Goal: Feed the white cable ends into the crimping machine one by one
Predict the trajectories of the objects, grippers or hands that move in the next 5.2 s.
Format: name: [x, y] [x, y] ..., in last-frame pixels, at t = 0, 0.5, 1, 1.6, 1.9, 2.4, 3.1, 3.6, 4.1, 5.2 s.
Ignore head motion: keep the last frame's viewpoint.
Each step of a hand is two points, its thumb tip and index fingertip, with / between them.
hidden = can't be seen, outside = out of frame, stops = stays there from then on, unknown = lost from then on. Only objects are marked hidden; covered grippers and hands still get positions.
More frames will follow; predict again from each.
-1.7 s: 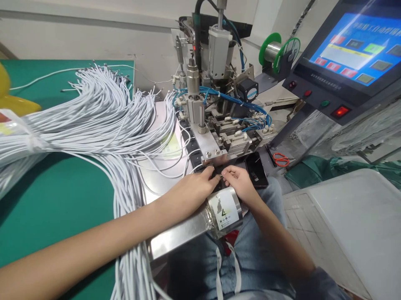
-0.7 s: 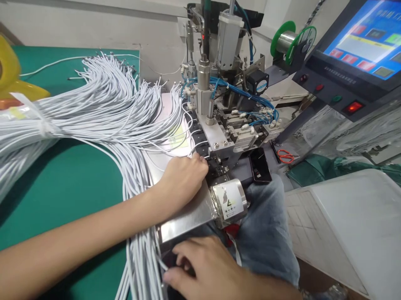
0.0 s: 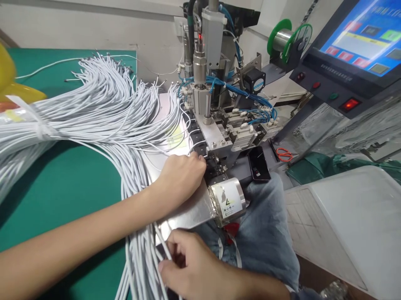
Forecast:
white cable: [197, 145] [189, 152] stops
white cable: [165, 247] [177, 198] [260, 195] [254, 199] [254, 200] [252, 197] [203, 158] [203, 157] [203, 158] [202, 169]
white cable: hidden [189, 268] [189, 268] [189, 268] [189, 268] [189, 268] [189, 268] [189, 268] [189, 268] [168, 202]
left hand: [196, 167]/[194, 170] [252, 226]/[249, 214] [238, 200]/[247, 203] [233, 203]/[237, 205] [238, 205]/[238, 210] [236, 202]/[235, 204] [213, 175]/[212, 180] [207, 177]/[222, 171] [207, 176]/[219, 172] [251, 223]/[246, 211]

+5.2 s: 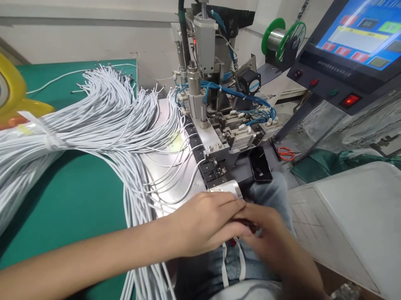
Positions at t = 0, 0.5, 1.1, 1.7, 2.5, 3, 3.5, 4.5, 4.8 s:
white cable: [168, 206] [244, 203] [238, 202] [238, 197] [231, 183] [222, 171] [201, 162] [201, 163] [195, 150]
left hand: [248, 227]/[244, 214] [239, 208]/[247, 212] [237, 206]/[239, 213] [233, 205]/[236, 207] [231, 190]/[230, 196] [219, 175]/[218, 179] [210, 180]/[222, 172] [193, 184]/[197, 189] [191, 175]/[195, 173]
right hand: [236, 227]/[234, 233] [251, 201]/[247, 200] [245, 203]/[240, 202] [244, 201]/[240, 203] [238, 184]/[236, 197] [229, 167]/[227, 172] [226, 167]/[227, 173] [239, 161]/[241, 171] [207, 235]/[203, 246]

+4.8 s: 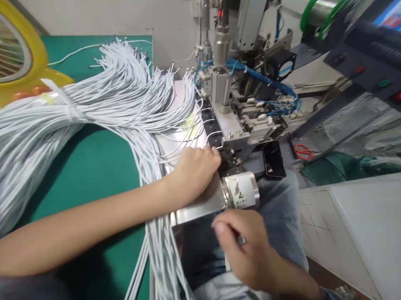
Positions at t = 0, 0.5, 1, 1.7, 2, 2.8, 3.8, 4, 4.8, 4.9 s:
white cable: [212, 135] [213, 137] [206, 157] stops
white cable: hidden [185, 239] [184, 197] [264, 194] [263, 193] [257, 192] [253, 192] [254, 189] [258, 189] [258, 187]
left hand: [207, 159]/[209, 158] [212, 160]/[212, 165] [281, 280]/[266, 240] [264, 199]/[267, 206] [262, 197]/[269, 200] [256, 197]/[256, 203] [252, 196]/[252, 201] [252, 193]/[252, 200] [256, 195]/[253, 210] [257, 191]/[255, 206]
right hand: [222, 220]/[217, 229] [187, 242]/[183, 250] [242, 249]/[231, 252] [271, 193]/[266, 189] [268, 196]/[258, 189] [263, 194]/[256, 191] [259, 189]/[257, 197] [258, 190]/[256, 191] [261, 190]/[258, 196] [264, 186]/[260, 192]

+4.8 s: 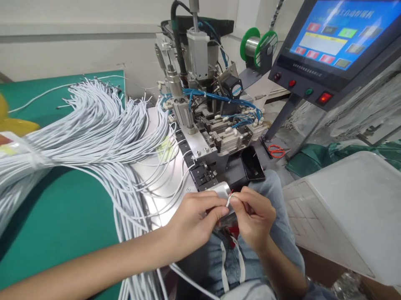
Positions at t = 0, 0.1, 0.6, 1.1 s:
white cable: [228, 201] [227, 200] [192, 167] [191, 168]
left hand: [226, 208]/[227, 223] [226, 203]/[227, 218] [208, 180]/[210, 186] [202, 184]/[212, 180]
right hand: [232, 201]/[229, 208] [233, 197]/[229, 204] [217, 173]/[217, 176] [216, 172]/[218, 176]

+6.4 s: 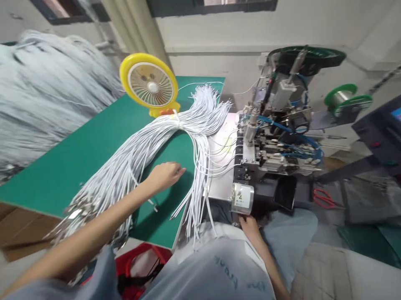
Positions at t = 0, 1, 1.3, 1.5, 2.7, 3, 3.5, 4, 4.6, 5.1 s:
white cable: [210, 212] [213, 184] [235, 179] [261, 185] [255, 173] [252, 171] [251, 173] [238, 164] stops
left hand: [184, 169]/[176, 176] [145, 201]/[145, 191] [212, 182]/[217, 173] [251, 187]/[264, 179] [256, 174]/[256, 178] [247, 168]/[251, 172] [247, 176]/[247, 178] [239, 174]/[246, 175] [238, 174]/[248, 174] [236, 175]/[241, 176]
right hand: [238, 212]/[236, 218] [217, 195]/[211, 187] [252, 195]/[246, 193] [261, 187]/[260, 189] [258, 171]/[251, 173] [256, 173]/[253, 182] [255, 173]/[251, 179] [252, 174]/[250, 178] stops

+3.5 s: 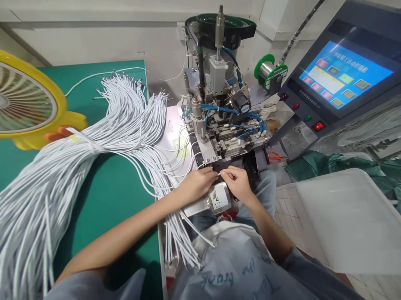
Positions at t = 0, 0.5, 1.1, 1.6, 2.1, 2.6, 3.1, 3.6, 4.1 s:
white cable: [219, 173] [202, 168] [201, 167] [200, 167] [195, 158] [193, 174] stops
white cable: [199, 232] [199, 232] [199, 232] [199, 232] [199, 232] [187, 198] [233, 188] [230, 189] [226, 183]
left hand: [216, 178]/[217, 179] [208, 177]/[215, 174] [206, 179]/[216, 173] [205, 181]/[211, 178] [193, 175]/[197, 175] [234, 210]/[240, 201] [225, 191]/[231, 189] [228, 194]/[230, 201] [222, 188]/[226, 190]
right hand: [223, 172]/[221, 179] [220, 172]/[219, 175] [220, 172]/[219, 175] [218, 171]/[220, 177] [212, 209]/[211, 211] [220, 216]/[217, 221] [232, 192]/[237, 182] [229, 191]/[228, 189] [229, 186]/[227, 191]

